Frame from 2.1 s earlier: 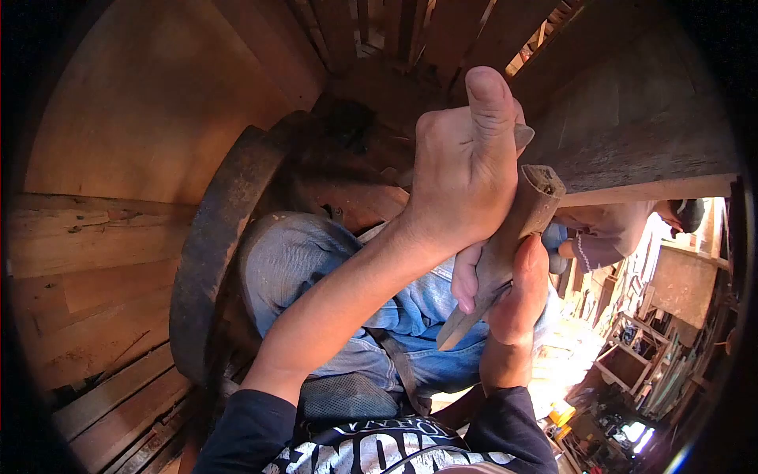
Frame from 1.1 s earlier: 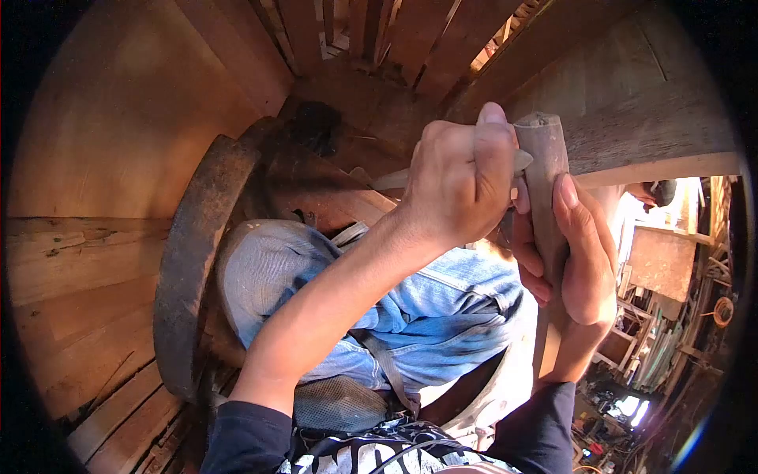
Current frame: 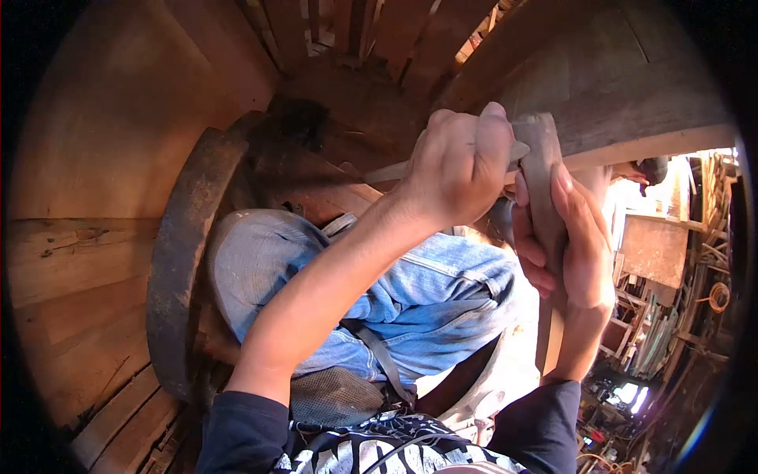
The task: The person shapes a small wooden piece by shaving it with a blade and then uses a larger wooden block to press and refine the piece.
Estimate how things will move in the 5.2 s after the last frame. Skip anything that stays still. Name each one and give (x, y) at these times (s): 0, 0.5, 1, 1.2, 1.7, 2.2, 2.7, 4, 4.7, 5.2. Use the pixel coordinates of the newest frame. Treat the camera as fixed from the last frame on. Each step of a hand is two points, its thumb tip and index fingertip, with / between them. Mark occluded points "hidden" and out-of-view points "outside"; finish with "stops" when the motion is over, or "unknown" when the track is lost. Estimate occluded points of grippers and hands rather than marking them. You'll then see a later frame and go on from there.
long flat wooden sanding block: (551, 237) (558, 244) (561, 244) (558, 250) (558, 241) (549, 261) (542, 252) (545, 257) (547, 265) (541, 267)
left hand: (504, 136)/(490, 143) (508, 129)/(495, 143) (515, 142)/(502, 146) (507, 154)/(501, 138) (519, 155)/(506, 149) (507, 147)/(498, 145) (503, 136)/(493, 128) (509, 138)/(498, 135) (512, 140)/(498, 144) (506, 144)/(496, 141)
right hand: (568, 160)/(520, 199) (563, 160)/(523, 201) (565, 147)/(526, 192) (567, 154)/(524, 201) (564, 140)/(521, 183) (561, 174)/(519, 213) (556, 165)/(514, 203) (556, 167)/(515, 201) (560, 174)/(518, 208) (554, 174)/(513, 205)

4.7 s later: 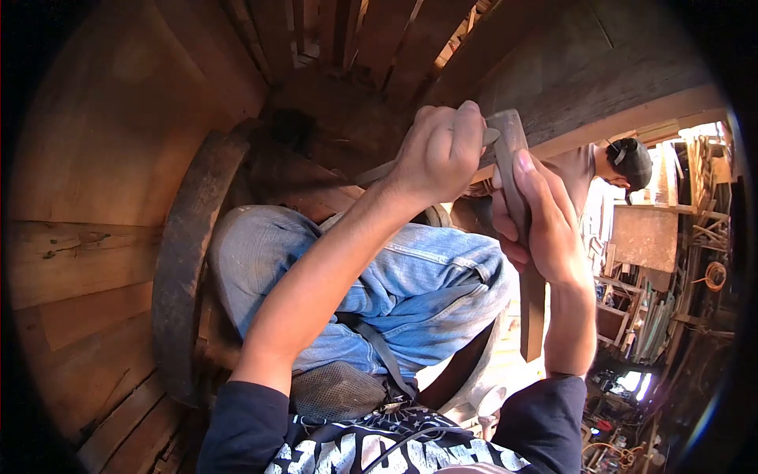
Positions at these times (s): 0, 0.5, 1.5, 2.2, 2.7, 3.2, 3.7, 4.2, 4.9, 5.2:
thin wooden stick with tapered tip: (490, 136) (487, 132) (483, 130) (479, 124) (485, 132) (478, 127) (482, 127) (477, 124) (480, 127) (484, 131)
long flat wooden sanding block: (523, 229) (518, 231) (511, 224) (512, 229) (516, 232) (508, 223) (514, 236) (510, 218) (512, 225) (517, 221)
left hand: (483, 126)/(471, 131) (479, 131)/(469, 129) (477, 128)/(466, 126) (478, 120)/(462, 126) (479, 132)/(467, 131) (476, 121)/(462, 122) (475, 123)/(462, 129) (469, 131)/(464, 118) (476, 126)/(463, 125) (478, 135)/(464, 134)
right hand: (524, 148)/(493, 183) (519, 147)/(487, 181) (514, 140)/(481, 172) (516, 141)/(485, 178) (516, 145)/(488, 182) (508, 132)/(479, 168) (517, 148)/(485, 184) (509, 129)/(479, 168) (511, 132)/(485, 171) (513, 131)/(487, 170)

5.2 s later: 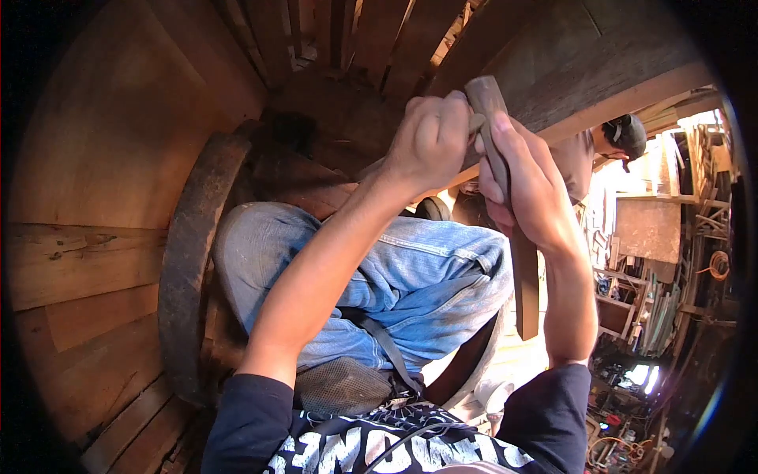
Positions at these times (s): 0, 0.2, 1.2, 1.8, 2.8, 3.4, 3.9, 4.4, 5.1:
thin wooden stick with tapered tip: (476, 121) (476, 120) (458, 148) (445, 146) (430, 143) (442, 136) (466, 135) (470, 139) (473, 134)
long flat wooden sanding block: (510, 205) (518, 218) (507, 143) (510, 152) (508, 140) (505, 145) (512, 146) stops
left hand: (470, 125)/(457, 124) (468, 125)/(458, 119) (463, 141)/(468, 136) (466, 154)/(461, 124) (426, 115)/(425, 122) (451, 106)/(454, 138) (461, 109)/(454, 135) (466, 117)/(459, 137) (470, 114)/(454, 134)
right hand: (502, 117)/(479, 157) (508, 134)/(487, 174) (510, 102)/(503, 112) (460, 159)/(490, 127) (466, 115)/(485, 106) (462, 133)/(485, 117) (480, 127)/(492, 117) (483, 135)/(495, 121) (493, 128)/(493, 119)

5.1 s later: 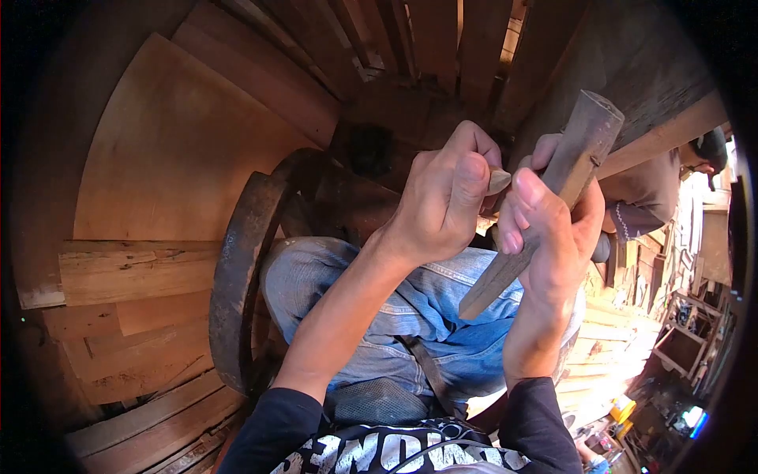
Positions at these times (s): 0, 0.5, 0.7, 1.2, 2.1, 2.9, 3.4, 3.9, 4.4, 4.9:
thin wooden stick with tapered tip: (499, 181) (494, 173) (494, 174) (493, 179) (487, 203) (491, 208) (484, 207) (481, 203) (492, 206) (495, 210)
long flat wooden sanding block: (554, 201) (544, 204) (550, 204) (520, 229) (511, 281) (520, 305) (515, 307) (503, 309) (510, 306) (511, 309)
left hand: (474, 165)/(487, 173) (485, 171)/(481, 162) (482, 182)/(481, 164) (476, 157)/(488, 189) (468, 175)/(473, 206) (467, 175)/(481, 203) (459, 182)/(477, 205) (454, 181)/(475, 201) (461, 171)/(482, 200) (466, 174)/(484, 200)
right hand: (520, 174)/(528, 155) (507, 173)/(520, 156) (530, 164)/(537, 167) (554, 178)/(499, 187) (499, 241)/(499, 240) (502, 257)/(497, 261) (500, 246)/(497, 253) (508, 241)/(492, 264) (500, 246)/(503, 256) (503, 244)/(506, 254)

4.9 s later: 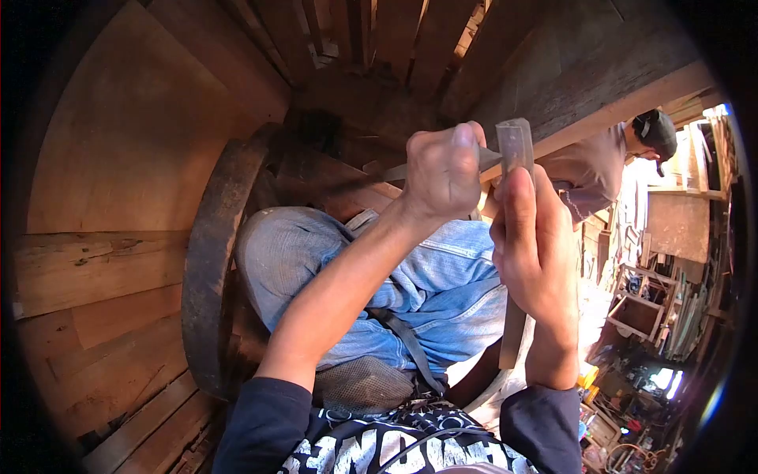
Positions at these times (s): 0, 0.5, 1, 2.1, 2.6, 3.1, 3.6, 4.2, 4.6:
thin wooden stick with tapered tip: (488, 159) (487, 157) (480, 153) (473, 148) (480, 153) (470, 149) (472, 148) (467, 144) (467, 144)
long flat wooden sanding block: (515, 237) (507, 233) (506, 233) (506, 236) (511, 245) (496, 244) (495, 237) (488, 245) (489, 260)
left hand: (469, 126)/(474, 154) (470, 128)/(473, 154) (464, 125)/(469, 153) (464, 125)/(461, 152) (467, 126)/(463, 151) (472, 126)/(461, 142) (485, 140)/(468, 131) (478, 138)/(464, 139) (455, 116)/(450, 151)
right hand: (505, 180)/(502, 193) (518, 165)/(492, 193) (514, 165)/(487, 193) (507, 167)/(485, 197) (518, 169)/(490, 202) (496, 173)/(476, 201) (503, 158)/(475, 190) (508, 160)/(470, 180) (491, 189)/(479, 213)

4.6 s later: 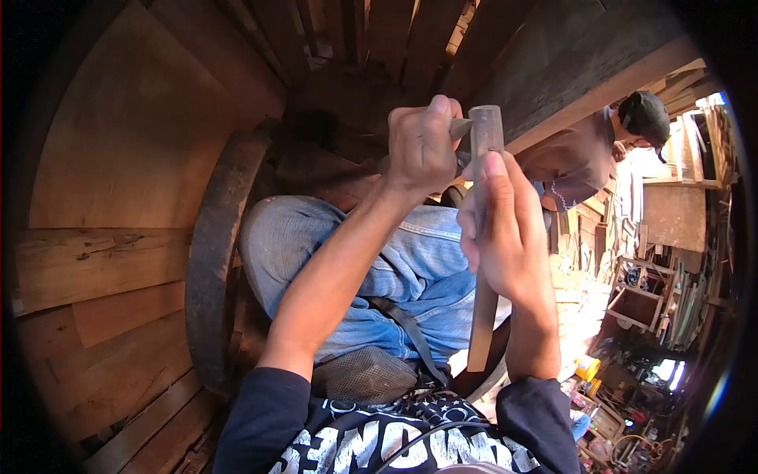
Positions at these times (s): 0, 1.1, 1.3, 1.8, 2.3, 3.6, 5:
thin wooden stick with tapered tip: (459, 127) (455, 125) (457, 125) (459, 125) (451, 125) (451, 119) (437, 114)
long flat wooden sanding block: (486, 231) (477, 226) (477, 231) (484, 236) (478, 239) (476, 211) (504, 209)
left hand: (447, 101)/(444, 135) (455, 114)/(444, 130) (461, 114)/(452, 127) (458, 109)/(450, 129) (451, 109)/(442, 126) (443, 102)/(439, 123) (423, 77)/(424, 126)
right hand: (483, 164)/(474, 189) (484, 141)/(461, 169) (483, 141)/(453, 172) (480, 155)/(462, 184) (477, 154)/(455, 180) (475, 111)/(454, 143) (524, 156)/(494, 174)

